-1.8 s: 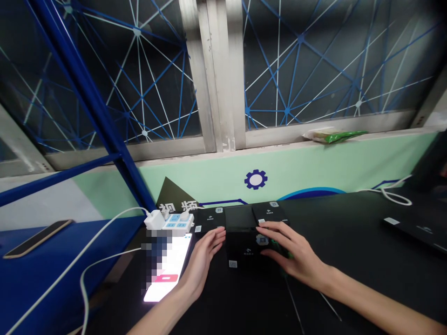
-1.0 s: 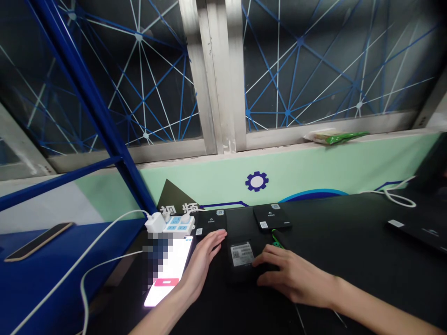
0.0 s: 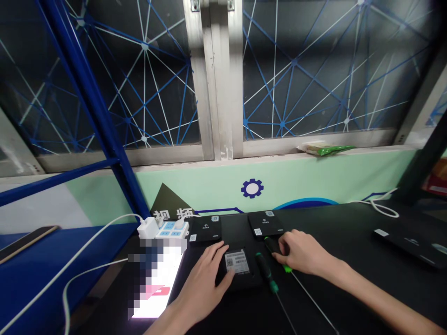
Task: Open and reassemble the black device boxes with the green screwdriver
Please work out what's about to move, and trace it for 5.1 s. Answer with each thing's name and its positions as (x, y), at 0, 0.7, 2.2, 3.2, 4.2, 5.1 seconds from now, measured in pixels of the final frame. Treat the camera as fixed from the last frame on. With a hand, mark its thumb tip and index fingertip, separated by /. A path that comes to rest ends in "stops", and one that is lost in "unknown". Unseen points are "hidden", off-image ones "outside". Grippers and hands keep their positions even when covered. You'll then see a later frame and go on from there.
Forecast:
bright green and black screwdriver: (288, 268) (279, 229) (246, 227) stops
right hand: (278, 252)/(287, 258) (283, 224)/(282, 224) (242, 232)/(246, 228) (245, 237)/(244, 241) stops

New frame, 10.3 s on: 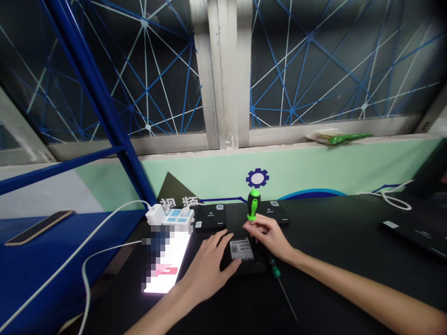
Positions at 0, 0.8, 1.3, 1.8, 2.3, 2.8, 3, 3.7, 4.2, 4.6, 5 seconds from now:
right hand: (246, 227)/(246, 230) (248, 226)/(248, 227) (248, 226)/(248, 227) (249, 224)/(247, 226) (250, 224)/(250, 225) (249, 223)/(249, 225) (249, 223)/(244, 224) (254, 217)/(248, 219) (249, 222)/(248, 224) (248, 222)/(252, 225) (248, 226)/(246, 228)

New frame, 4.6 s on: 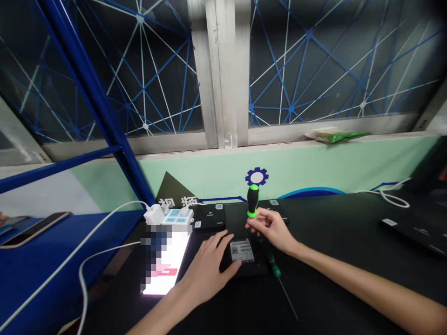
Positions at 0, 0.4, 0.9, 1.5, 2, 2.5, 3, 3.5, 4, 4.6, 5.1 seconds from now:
bright green and black screwdriver: (251, 215) (252, 216) (251, 216) (253, 213) (260, 208) (263, 211) (262, 210) (260, 211) (251, 218) stops
left hand: (239, 261)/(236, 236) (239, 262)/(236, 236) (239, 262)/(236, 236) (239, 261)/(236, 236) (229, 250)/(227, 235) (223, 247)/(222, 242) (222, 253)/(221, 256) (228, 249)/(223, 233) stops
right hand: (248, 222)/(252, 225) (248, 226)/(246, 228) (249, 223)/(247, 226) (251, 220)/(245, 221) (257, 216)/(251, 215) (259, 217)/(253, 218) (259, 217)/(253, 217) (257, 217)/(251, 219) (251, 225)/(246, 228) (245, 228)/(247, 229) (248, 226)/(244, 229)

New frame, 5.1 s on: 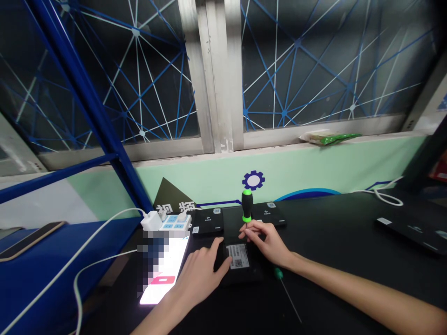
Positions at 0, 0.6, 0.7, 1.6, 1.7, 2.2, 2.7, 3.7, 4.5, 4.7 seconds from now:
right hand: (245, 230)/(242, 233) (245, 232)/(246, 234) (246, 231)/(246, 234) (246, 232)/(245, 239) (244, 233)/(247, 239) (245, 231)/(248, 240) (243, 235)/(248, 235) (244, 234)/(248, 238) stops

